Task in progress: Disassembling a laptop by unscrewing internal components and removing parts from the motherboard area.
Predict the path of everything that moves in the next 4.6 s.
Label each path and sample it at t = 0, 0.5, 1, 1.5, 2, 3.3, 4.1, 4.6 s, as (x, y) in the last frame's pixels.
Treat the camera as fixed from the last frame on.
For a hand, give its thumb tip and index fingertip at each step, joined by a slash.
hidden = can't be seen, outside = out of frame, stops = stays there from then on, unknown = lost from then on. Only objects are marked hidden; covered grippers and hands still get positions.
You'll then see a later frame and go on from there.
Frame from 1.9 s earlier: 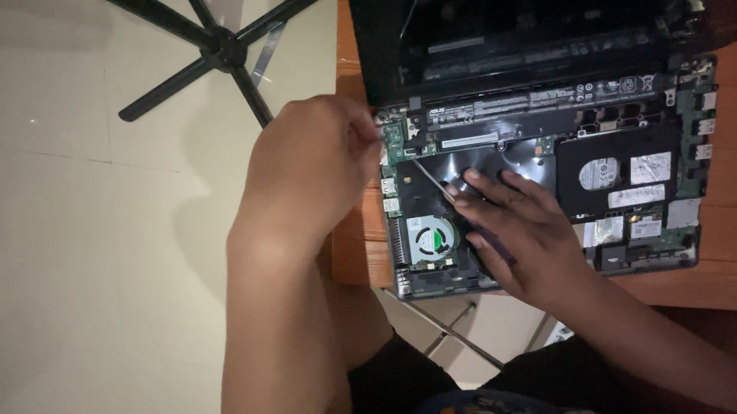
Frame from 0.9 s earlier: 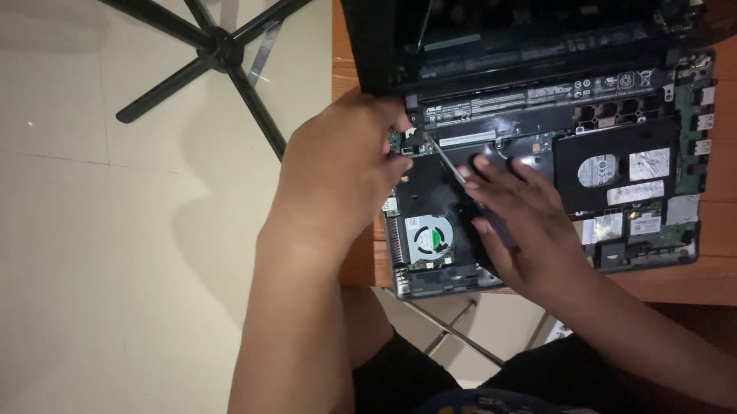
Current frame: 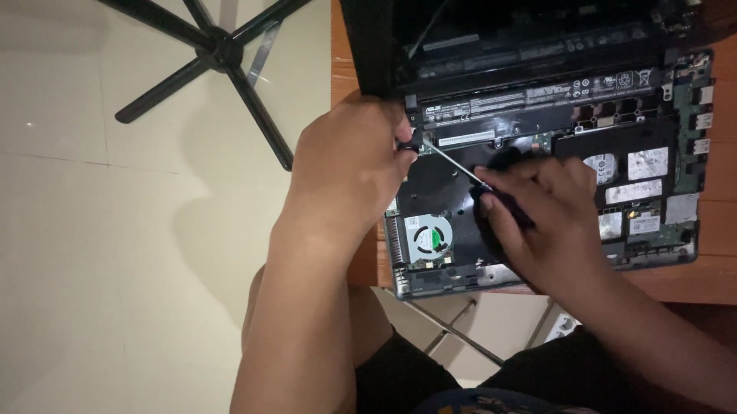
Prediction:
purple-handled screwdriver: (479, 183) (484, 178) (543, 163) (560, 236) (605, 210) (467, 212) (473, 202) (478, 189)
opened black ASUS laptop: (539, 154) (538, 153) (539, 144) (544, 138) (532, 127) (536, 140) (566, 142) (584, 137)
left hand: (404, 156)/(402, 145) (403, 156)/(403, 147) (397, 162)/(404, 148) (409, 168)/(412, 145) (399, 159)/(408, 146) (395, 152)/(371, 143) (337, 40)/(310, 30) (322, 43)/(341, 115)
right hand: (487, 195)/(481, 172) (497, 193)/(482, 169) (562, 174)/(539, 149) (577, 269)/(562, 236) (608, 221)/(611, 198) (475, 222)/(466, 207) (479, 216)/(479, 200) (489, 210)/(481, 187)

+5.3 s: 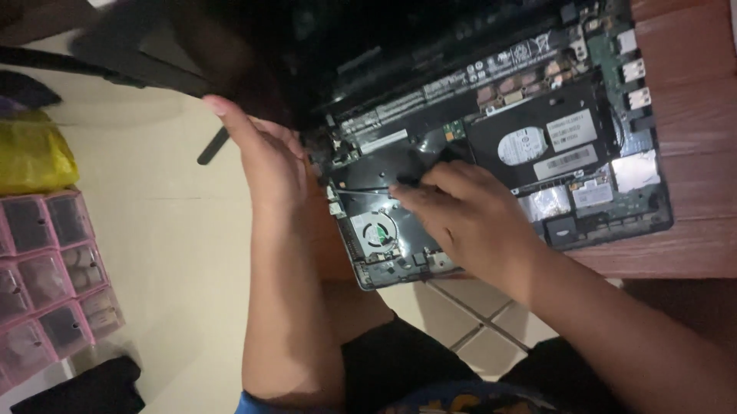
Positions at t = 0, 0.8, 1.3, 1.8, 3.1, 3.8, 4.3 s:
purple-handled screwdriver: (396, 191) (395, 200) (456, 168) (427, 208) (435, 194) (420, 216) (469, 186)
opened black ASUS laptop: (470, 124) (467, 121) (460, 130) (439, 137) (459, 135) stops
left hand: (209, 110)/(271, 151) (217, 98)/(265, 99) (234, 120)/(263, 65) (231, 128)/(259, 116) (307, 156)/(305, 218) (318, 192)/(315, 243) (345, 201)/(350, 188)
right hand: (417, 202)/(393, 191) (411, 207)/(402, 198) (474, 153)/(464, 155) (441, 200)/(443, 191) (458, 194)/(454, 184) (435, 226)/(438, 206) (491, 155)/(474, 172)

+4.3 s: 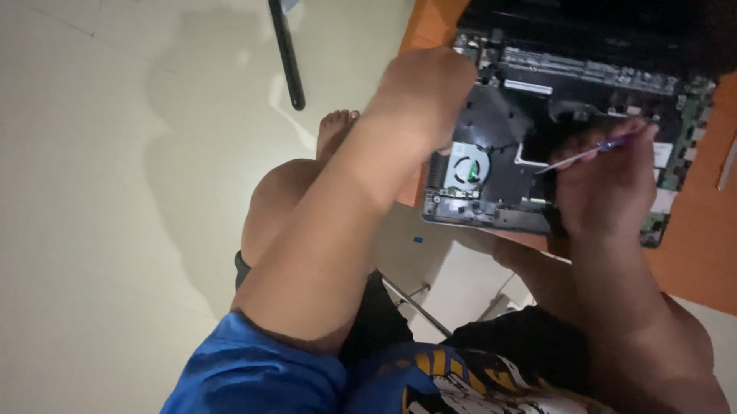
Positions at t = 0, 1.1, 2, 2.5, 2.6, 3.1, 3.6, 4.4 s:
purple-handled screwdriver: (599, 149) (595, 146) (620, 168) (618, 165) (619, 165) (617, 165) (672, 171) (633, 97)
black plastic motherboard shield sheet: (521, 133) (521, 133) (521, 133) (521, 133) (521, 133) (529, 133) (537, 118) (558, 77)
left hand: (429, 118)/(445, 107) (411, 126)/(421, 142) (441, 142)/(473, 89) (436, 141)/(465, 80) (440, 143)/(468, 81) (482, 111)/(514, 80) (517, 125)/(502, 109) (514, 66)/(503, 43)
right hand: (647, 128)/(618, 138) (648, 126)/(611, 134) (672, 126)/(627, 148) (658, 124)/(624, 150) (659, 123)/(624, 150) (659, 123)/(622, 150) (725, 125)/(673, 157) (662, 122)/(637, 93)

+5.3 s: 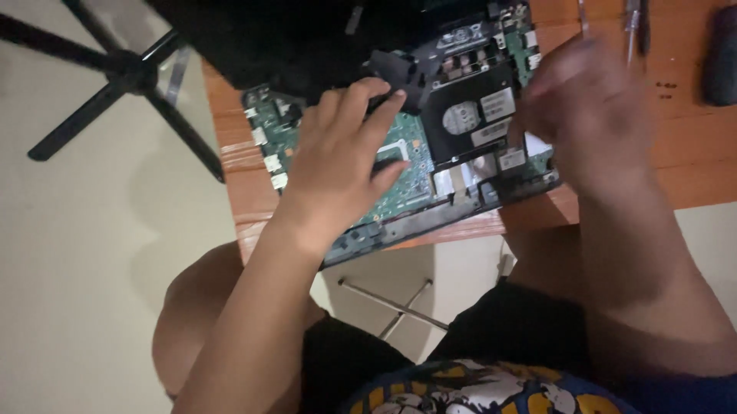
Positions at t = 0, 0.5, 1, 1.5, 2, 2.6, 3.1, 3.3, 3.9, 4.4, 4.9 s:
purple-handled screwdriver: (462, 129) (485, 149) (518, 132) (659, 67) (544, 112) (540, 98) (523, 104) (529, 99) (534, 105) (551, 123) (522, 135)
opened black ASUS laptop: (394, 103) (391, 96) (407, 96) stops
black plastic motherboard shield sheet: (357, 71) (344, 66) (345, 130) stops
silver flat ribbon cable: (463, 177) (485, 176) (506, 174) (542, 159) (535, 153) (525, 144) stops
black hard drive cover with white labels: (472, 116) (472, 116) (472, 116) (472, 116) (472, 116) (472, 116) (472, 116) (472, 116) (486, 99) (488, 95) (483, 90)
left hand: (402, 164)/(397, 98) (427, 152)/(438, 114) (465, 174)/(490, 163) (483, 204)/(514, 163) (490, 214)/(481, 188) (420, 135)/(412, 142) (438, 204)/(434, 138) (451, 164)/(447, 116) (448, 130)/(447, 119) (444, 114)/(440, 107) (435, 106)/(432, 108)
right hand: (563, 69)/(535, 93) (469, 168)/(483, 175) (514, 140)/(496, 157) (701, 59)/(629, 52) (586, 62)/(543, 104) (568, 59)/(541, 86) (546, 74)/(516, 105) (555, 53)/(511, 105) (574, 53)/(517, 104) (591, 97)/(528, 124) (554, 117)/(516, 129)

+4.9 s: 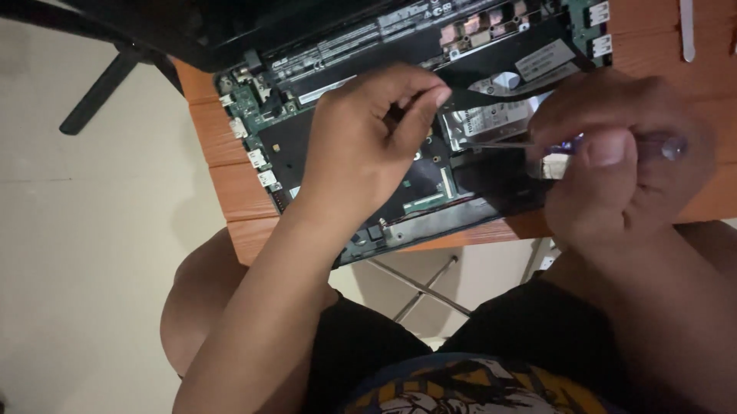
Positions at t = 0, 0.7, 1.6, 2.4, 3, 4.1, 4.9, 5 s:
purple-handled screwdriver: (558, 146) (591, 157) (734, 45) (717, 47) (697, 57) (674, 80) (515, 92) (517, 90)
silver flat ribbon cable: (548, 164) (548, 164) (548, 164) (548, 164) (548, 164) (515, 173) (477, 172) (479, 170)
black hard drive cover with white labels: (510, 74) (500, 91) (495, 95) stops
left hand: (443, 96)/(442, 97) (448, 144)/(444, 140) (475, 137)/(472, 135) (474, 141)/(468, 135) (474, 164)/(465, 134) (488, 165)/(464, 129) (491, 171)/(458, 154) (483, 167)/(458, 161)
right hand: (610, 127)/(551, 133) (642, 144)/(574, 142) outside outside/(725, 25) outside/(682, 60) (723, 30)/(644, 71) (492, 107)/(533, 6) (494, 99)/(529, 17)

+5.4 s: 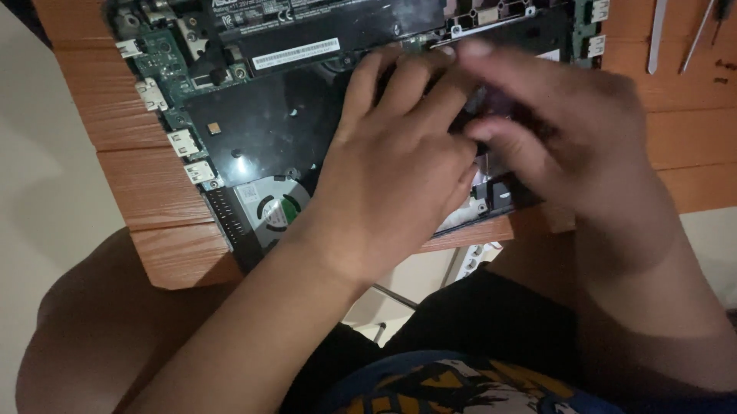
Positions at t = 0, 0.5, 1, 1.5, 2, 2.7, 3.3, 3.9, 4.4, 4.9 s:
purple-handled screwdriver: (495, 106) (524, 72) (534, 61) (480, 102) (514, 59) (688, 13) outside (567, 96) (542, 111) (536, 141)
left hand: (472, 152)/(471, 135) (466, 159)/(446, 161) (468, 159)/(449, 160) (462, 145)/(459, 140) (467, 161)/(444, 162) (433, 183)/(444, 184) (499, 204)/(562, 175) (479, 192)/(471, 167) (459, 209)/(458, 168) (449, 211)/(451, 170)
right hand: (469, 134)/(474, 58) (509, 61)/(519, 19) (513, 77)/(525, 7) (475, 118)/(456, 39) (498, 65)/(497, 5) outside/(634, 27) outside (572, 74)/(558, 82) (529, 115)/(517, 132) (525, 161)/(517, 175)

